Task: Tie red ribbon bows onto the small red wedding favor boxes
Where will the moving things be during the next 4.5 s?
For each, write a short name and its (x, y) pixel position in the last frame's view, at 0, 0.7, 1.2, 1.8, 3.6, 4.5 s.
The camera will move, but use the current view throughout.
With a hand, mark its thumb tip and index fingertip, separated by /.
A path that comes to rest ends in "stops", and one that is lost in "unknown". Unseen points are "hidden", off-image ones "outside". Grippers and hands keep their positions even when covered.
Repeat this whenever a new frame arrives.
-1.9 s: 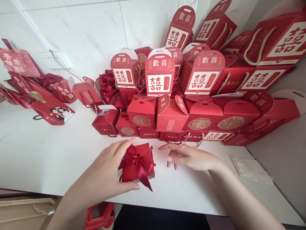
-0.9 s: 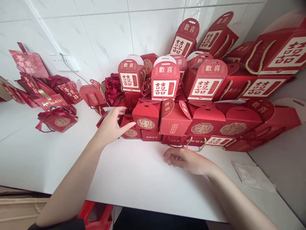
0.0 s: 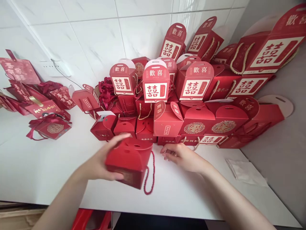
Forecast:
small red favor box with gold emblem and cord handle: (130, 162) (145, 156) (145, 156) (145, 156) (146, 157) (147, 160)
red satin ribbon: hidden hidden (108, 80) (187, 124) (240, 163) (169, 180)
left hand: (125, 175)/(129, 136) (117, 96)/(113, 100) (93, 88)/(108, 71) (161, 143)/(162, 142) (137, 160)/(137, 144) (143, 154)/(154, 153)
right hand: (165, 154)/(162, 157) (168, 149)/(162, 147) (166, 146)/(163, 136) (218, 93)/(209, 95) (219, 111)/(215, 122) (153, 155)/(157, 167)

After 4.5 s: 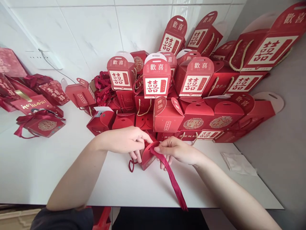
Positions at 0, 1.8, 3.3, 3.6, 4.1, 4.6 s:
small red favor box with gold emblem and cord handle: (149, 155) (145, 154) (145, 152) (145, 153) (151, 155) (157, 153)
red satin ribbon: (170, 174) (154, 161) hidden (153, 169) (163, 160) (169, 158)
left hand: (144, 150)/(154, 148) (135, 141)/(133, 142) unknown
right hand: (154, 150)/(158, 162) (147, 138)/(146, 146) (160, 156)/(167, 165) (158, 162)/(158, 168) (165, 153)/(169, 155) (169, 155)/(172, 152)

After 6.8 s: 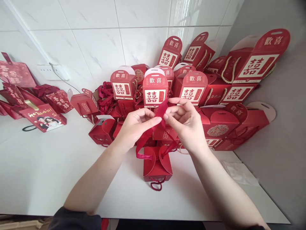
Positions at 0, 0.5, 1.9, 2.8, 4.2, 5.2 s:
red satin ribbon: (157, 123) (158, 122) (156, 129) (164, 125) (168, 125) (175, 118)
left hand: (161, 118)/(157, 120) (162, 119)/(160, 121) (164, 118)/(165, 114) (160, 138)/(167, 113) (159, 166)/(165, 162) (164, 162)/(165, 160)
right hand: (164, 115)/(171, 102) (167, 115)/(167, 108) (164, 119)/(162, 120) (169, 119)/(173, 129) unknown

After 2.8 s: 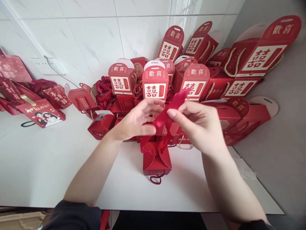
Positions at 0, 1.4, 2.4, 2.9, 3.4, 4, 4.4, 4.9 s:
small red favor box with gold emblem and cord handle: (157, 159) (159, 158) (161, 160) (161, 162) (163, 162) (163, 161) (163, 161) (164, 156)
red satin ribbon: (164, 119) (168, 121) (175, 113) (174, 113) (149, 140) (158, 148) (167, 147) (157, 154)
left hand: (159, 132)/(166, 107) (158, 160)/(164, 157) (163, 157)/(165, 155) (163, 160)/(166, 157) (163, 159)/(164, 153) (163, 162)/(166, 156) (165, 159)/(167, 156) (166, 152)/(167, 155)

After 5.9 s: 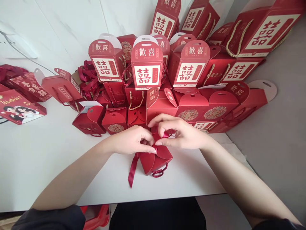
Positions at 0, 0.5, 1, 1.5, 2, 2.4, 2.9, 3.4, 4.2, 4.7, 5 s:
small red favor box with gold emblem and cord handle: (156, 157) (154, 151) (153, 149) (158, 150) (160, 147) (162, 148) (163, 148) (163, 148) (162, 148) stops
red satin ribbon: (139, 157) (140, 158) (137, 158) (161, 152) (163, 149) (164, 153) (165, 151) (177, 135) (165, 140) stops
left hand: (158, 153)/(150, 154) (154, 145)/(155, 147) (157, 147)/(156, 147) (153, 138)/(151, 145) (155, 141)/(155, 144) (157, 143)/(156, 146) (157, 140)/(158, 143) (156, 140)/(158, 142) (158, 141)/(158, 137) (156, 139)/(149, 141) (155, 140)/(146, 142)
right hand: (158, 146)/(168, 143) (164, 157)/(163, 162) (164, 158)/(162, 157) (163, 137)/(156, 140) (166, 141)/(162, 138) (169, 141)/(166, 136) (169, 138)/(168, 136) (200, 126)/(199, 121) (171, 136)/(170, 141) (175, 137)/(179, 144) (179, 137)/(184, 144)

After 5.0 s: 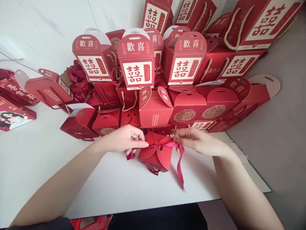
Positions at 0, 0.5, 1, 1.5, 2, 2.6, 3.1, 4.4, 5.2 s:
small red favor box with gold emblem and cord handle: (156, 152) (154, 151) (155, 152) (154, 152) (154, 152) (154, 152) (153, 151) (151, 153) (148, 154)
red satin ribbon: (161, 146) (157, 146) (156, 147) (156, 146) (156, 146) (155, 147) (156, 147) (154, 148) (152, 148)
left hand: (149, 145)/(140, 147) (153, 149)/(140, 150) (150, 149)/(139, 150) (150, 146)/(138, 147) (148, 148)/(139, 149) (150, 148)/(143, 152) (143, 150)/(132, 149) (137, 154)/(131, 155) (142, 149)/(145, 152)
right hand: (176, 141)/(181, 148) (162, 147)/(177, 147) (165, 145)/(174, 148) (157, 154)/(172, 147) (164, 145)/(175, 148) (165, 140)/(171, 147) (172, 144)/(178, 153) (168, 138)/(176, 148) (167, 147)/(169, 153)

